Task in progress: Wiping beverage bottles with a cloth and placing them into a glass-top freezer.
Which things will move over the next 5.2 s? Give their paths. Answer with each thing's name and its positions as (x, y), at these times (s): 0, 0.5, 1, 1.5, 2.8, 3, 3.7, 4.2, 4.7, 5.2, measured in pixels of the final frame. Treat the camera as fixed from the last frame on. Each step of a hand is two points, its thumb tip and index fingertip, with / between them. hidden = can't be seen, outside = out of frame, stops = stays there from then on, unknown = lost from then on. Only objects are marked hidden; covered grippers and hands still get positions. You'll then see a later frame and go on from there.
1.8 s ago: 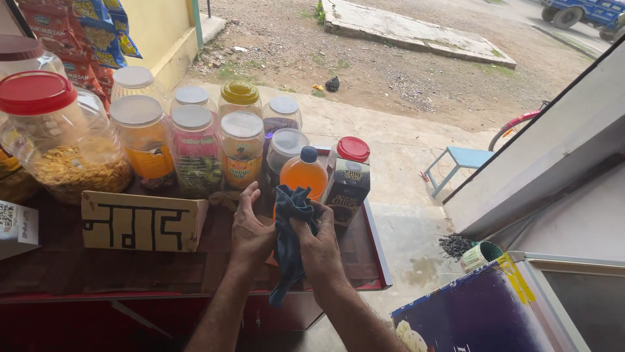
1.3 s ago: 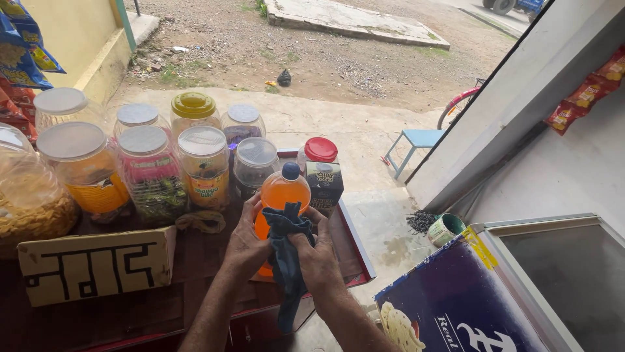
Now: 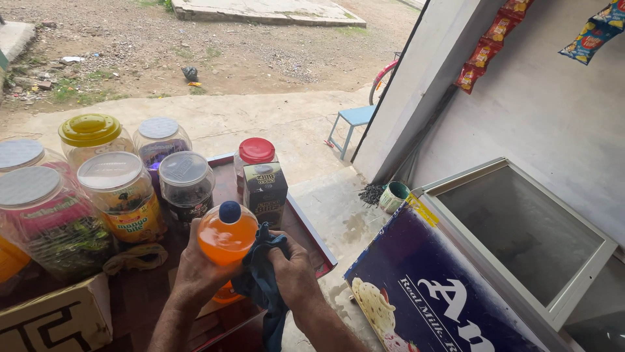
orange Fanta bottle: (228, 249) (264, 276) (334, 312) (390, 312) outside outside outside outside hidden hidden
blue cloth: (264, 274) (299, 278) (377, 263) (422, 269) (529, 320) outside outside outside hidden hidden
left hand: (247, 258)/(220, 222) (284, 264)/(256, 228) (361, 294)/(322, 257) (403, 292)/(374, 250) (502, 336)/(450, 298) outside/(470, 326) outside outside unknown
right hand: (270, 245)/(258, 237) (300, 253)/(286, 244) (377, 259)/(389, 248) (422, 280)/(410, 253) (543, 331)/(516, 292) outside/(536, 323) outside outside unknown

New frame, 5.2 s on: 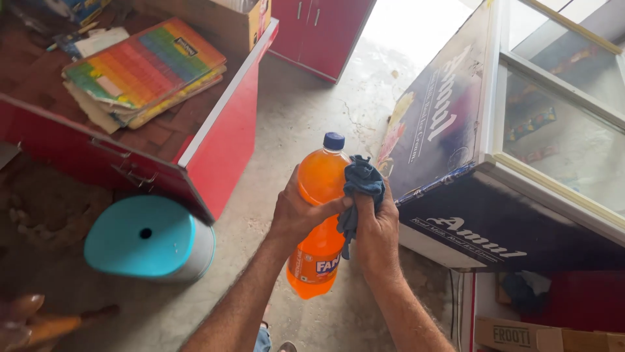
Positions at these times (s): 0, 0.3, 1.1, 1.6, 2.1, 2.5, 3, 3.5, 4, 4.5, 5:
orange Fanta bottle: (318, 217) (302, 292) outside outside outside outside outside outside outside outside outside
blue cloth: (359, 191) (349, 270) outside outside outside outside outside outside outside outside outside
left hand: (351, 201)/(326, 165) (338, 279)/(310, 227) outside/(241, 329) outside/(230, 351) outside outside outside outside outside outside outside
right hand: (361, 184)/(354, 171) (349, 267)/(342, 245) outside/(263, 337) outside outside outside outside outside outside outside outside

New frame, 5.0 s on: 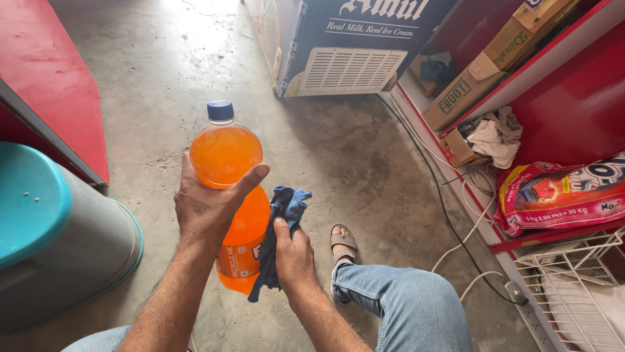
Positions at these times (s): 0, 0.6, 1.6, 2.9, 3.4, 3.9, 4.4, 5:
orange Fanta bottle: (235, 199) (227, 200) (229, 196) (237, 198) (228, 195) (232, 197) (229, 194) (223, 192)
blue cloth: (280, 223) (255, 191) (254, 177) (268, 176) (264, 204) (247, 178) (251, 181) (228, 176)
left hand: (264, 169)/(215, 151) (250, 164)/(215, 148) (249, 159)/(219, 145) (257, 173)/(241, 154) (242, 166)/(222, 144) (244, 162)/(233, 150) (239, 158)/(227, 144) (231, 156)/(224, 149)
right hand: (281, 218)/(272, 228) (278, 178)/(255, 171) (269, 160)/(252, 158) (285, 147)/(257, 159) (276, 179)/(262, 186) (264, 158)/(256, 146) (262, 153)/(248, 162) (245, 154)/(246, 124)

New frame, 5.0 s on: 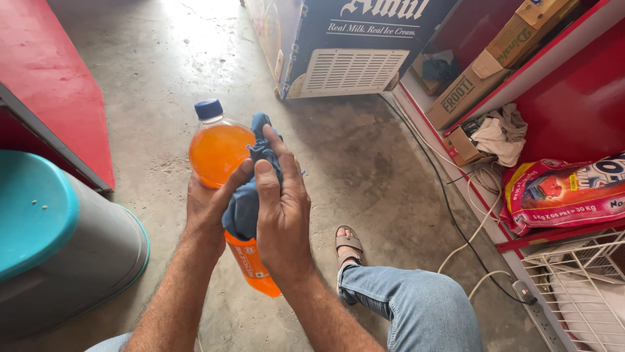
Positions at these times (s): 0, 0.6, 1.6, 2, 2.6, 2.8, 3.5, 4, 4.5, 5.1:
orange Fanta bottle: (239, 200) (247, 206) (249, 205) (273, 212) (299, 210) (305, 197) (298, 175) (281, 152) (287, 169) (278, 159)
blue cloth: (250, 186) (269, 194) (264, 205) (289, 217) (313, 223) (324, 211) (320, 155) (281, 154) (286, 90) (272, 139)
left hand: (249, 164)/(239, 156) (262, 168)/(245, 149) (260, 165)/(250, 154) (291, 186)/(269, 152) (268, 162)/(295, 176) (276, 167)/(297, 183) (273, 178)/(288, 171) (245, 159)/(279, 161) (256, 170)/(297, 173) (261, 168)/(281, 155)
right hand: (267, 165)/(266, 133) (278, 157)/(267, 151) (249, 189)/(270, 164) (259, 211)/(281, 172) (279, 204)/(319, 174) (295, 186)/(327, 155) (292, 129)/(326, 106) (238, 209)/(245, 164) (251, 118)/(268, 68) (231, 190)/(252, 132)

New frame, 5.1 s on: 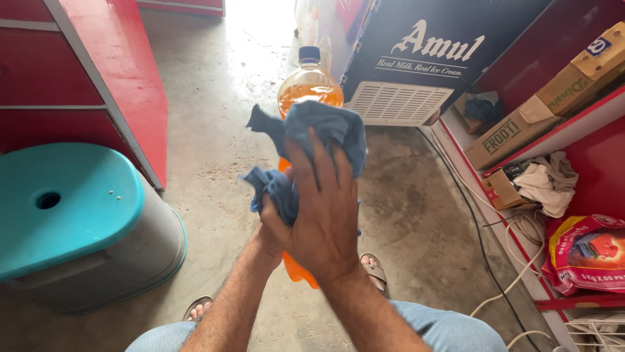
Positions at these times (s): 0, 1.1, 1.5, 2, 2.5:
orange Fanta bottle: (311, 171) (288, 157) (292, 157) (316, 172) (317, 177)
blue cloth: (311, 152) (339, 220) (321, 186) (310, 150) (309, 137)
left hand: (294, 179)/(313, 168) (254, 162)/(297, 156) (263, 161)/(307, 159) (307, 180)/(302, 169) (313, 182)/(305, 176)
right hand: (270, 199)/(292, 145) (354, 193)/(325, 194) (332, 162)/(328, 158) (297, 135)/(362, 92) (296, 125)/(368, 80)

